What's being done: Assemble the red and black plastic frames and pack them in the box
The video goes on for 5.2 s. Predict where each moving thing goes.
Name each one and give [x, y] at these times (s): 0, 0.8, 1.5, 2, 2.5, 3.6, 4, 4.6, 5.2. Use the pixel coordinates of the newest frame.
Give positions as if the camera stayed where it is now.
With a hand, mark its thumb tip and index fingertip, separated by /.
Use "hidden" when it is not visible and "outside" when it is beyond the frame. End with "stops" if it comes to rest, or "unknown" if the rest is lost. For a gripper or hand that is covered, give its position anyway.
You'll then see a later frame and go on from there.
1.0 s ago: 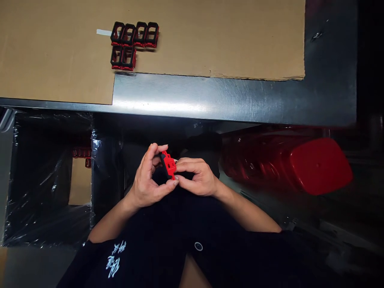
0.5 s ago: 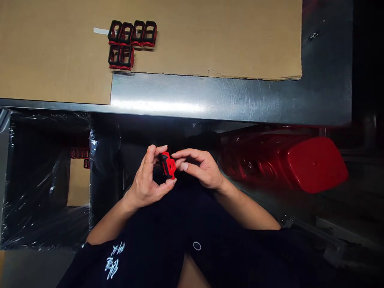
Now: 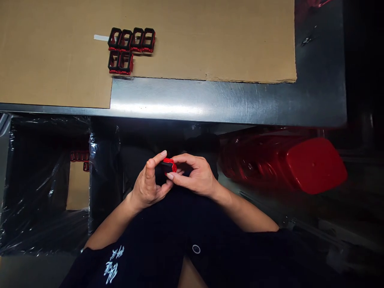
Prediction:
red and black plastic frame: [169, 166] [168, 170] [105, 169] [86, 169] [81, 167] stops
red and black plastic frame: [125, 62] [125, 62] [125, 62] [125, 62] [127, 71] [174, 142] [169, 149] [177, 159] [177, 164]
red and black plastic frame: [113, 62] [113, 62] [113, 62] [113, 62] [113, 62] [163, 139] [157, 144] [160, 161] [158, 172]
left hand: [172, 176]/[152, 163] [173, 183]/[150, 145] unknown
right hand: [167, 176]/[167, 164] [169, 165]/[167, 167] [155, 160]/[160, 162] [137, 160]/[145, 163] [118, 83]/[119, 61] [170, 154]/[169, 144] [171, 173]/[180, 130] [173, 170]/[173, 141] [189, 170]/[182, 167]

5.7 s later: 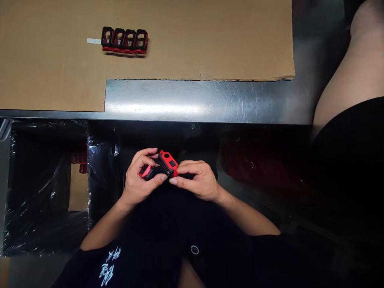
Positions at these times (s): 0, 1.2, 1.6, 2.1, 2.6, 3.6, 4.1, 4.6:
red and black plastic frame: [168, 163] [166, 164] [172, 164] [182, 158] [170, 162] [162, 178] [164, 182] [163, 184]
red and black plastic frame: [147, 172] [159, 188] [152, 193] [142, 170] [157, 171] [152, 187] [154, 191] [152, 193]
left hand: [166, 176]/[157, 168] [168, 179]/[167, 179] [167, 184]/[160, 185] [152, 169]/[151, 159] [166, 174]/[167, 151] [167, 189]/[152, 175] [169, 193]/[157, 178] [169, 195]/[154, 180]
right hand: [169, 181]/[170, 178] [165, 173]/[165, 158] [175, 171]/[171, 156] [184, 153]/[174, 153] [169, 162]/[171, 161] [168, 175]/[164, 174] [166, 176]/[164, 176] [167, 180]/[162, 178]

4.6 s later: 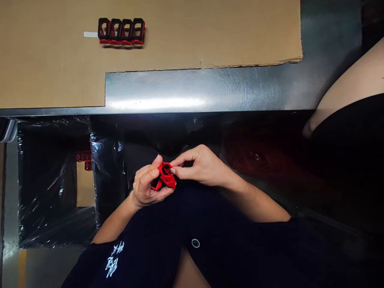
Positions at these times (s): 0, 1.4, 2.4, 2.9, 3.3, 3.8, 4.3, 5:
red and black plastic frame: [167, 175] [165, 176] [164, 174] [163, 170] [163, 168] [152, 163] [157, 158] [178, 156]
red and black plastic frame: [156, 185] [155, 185] [152, 181] [152, 177] [152, 174] [143, 172] [145, 170] [151, 167]
left hand: [173, 187]/[158, 171] [174, 187]/[155, 171] [173, 187]/[152, 162] [171, 185]/[151, 158] [173, 183]/[151, 157] [154, 180]/[151, 151] [158, 172]/[154, 142] [170, 175]/[157, 140]
right hand: [170, 170]/[165, 169] [168, 171]/[164, 172] [173, 161]/[168, 158] [167, 165]/[161, 163] [167, 166]/[162, 161] [176, 141]/[171, 149] [173, 150]/[170, 148] [178, 156]/[166, 152]

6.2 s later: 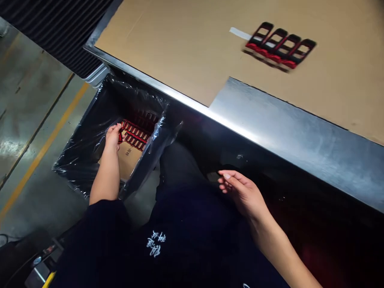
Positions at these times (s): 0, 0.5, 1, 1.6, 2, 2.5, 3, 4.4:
red and black plastic frame: [119, 139] [129, 142] [143, 146] [258, 229] [250, 235] [246, 210] [255, 208] [257, 214]
left hand: [120, 122]/[121, 124] [129, 126]/[127, 126] [139, 129]/[143, 133] [257, 212]/[256, 209] [247, 255]/[245, 222] [237, 219]/[238, 199] [254, 218]/[248, 197] [257, 237]/[269, 198]
right hand: [224, 174]/[219, 172] [208, 166]/[208, 169] [185, 177]/[191, 153] [241, 238]/[271, 212] [231, 241]/[258, 223] [274, 233]/[247, 217] [287, 204]/[262, 209] [252, 231]/[244, 228]

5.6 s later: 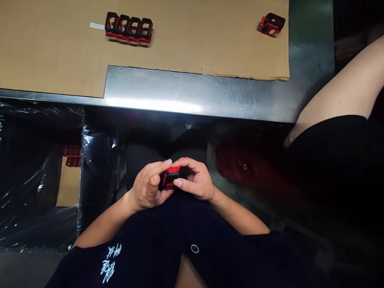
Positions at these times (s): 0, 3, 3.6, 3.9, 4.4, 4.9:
red and black plastic frame: [145, 30] [145, 30] [159, 89] [175, 137] [157, 154] [162, 156]
red and black plastic frame: [134, 29] [134, 29] [149, 87] [163, 134] [144, 160] [148, 162]
right hand: [172, 181]/[171, 169] [123, 126]/[130, 130] [149, 97]/[146, 67] [161, 151]/[165, 107] [147, 176]/[147, 138] [153, 178]/[154, 138]

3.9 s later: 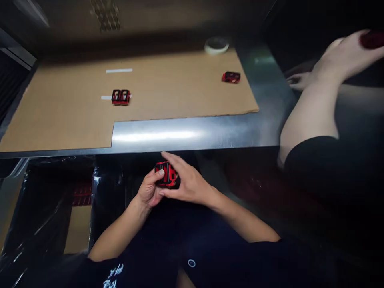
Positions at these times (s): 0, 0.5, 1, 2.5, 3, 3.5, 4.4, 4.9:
red and black plastic frame: [172, 175] [158, 193] [163, 194] [162, 197] [164, 198] [161, 195] [157, 198] [150, 195]
red and black plastic frame: [161, 174] [147, 200] [151, 201] [150, 208] [152, 207] [147, 203] [148, 208] [145, 205]
left hand: [165, 171]/[167, 167] [145, 189]/[149, 185] [155, 200]/[156, 192] [164, 211]/[156, 196] [162, 208]/[157, 195] [157, 204]/[153, 188] [161, 212]/[150, 185] [158, 203]/[143, 192]
right hand: [161, 191]/[159, 154] [150, 217]/[148, 179] [156, 219]/[154, 178] [168, 204]/[166, 187] [172, 190]/[166, 202] [161, 210]/[163, 209] [160, 211]/[157, 212] [159, 209]/[149, 199]

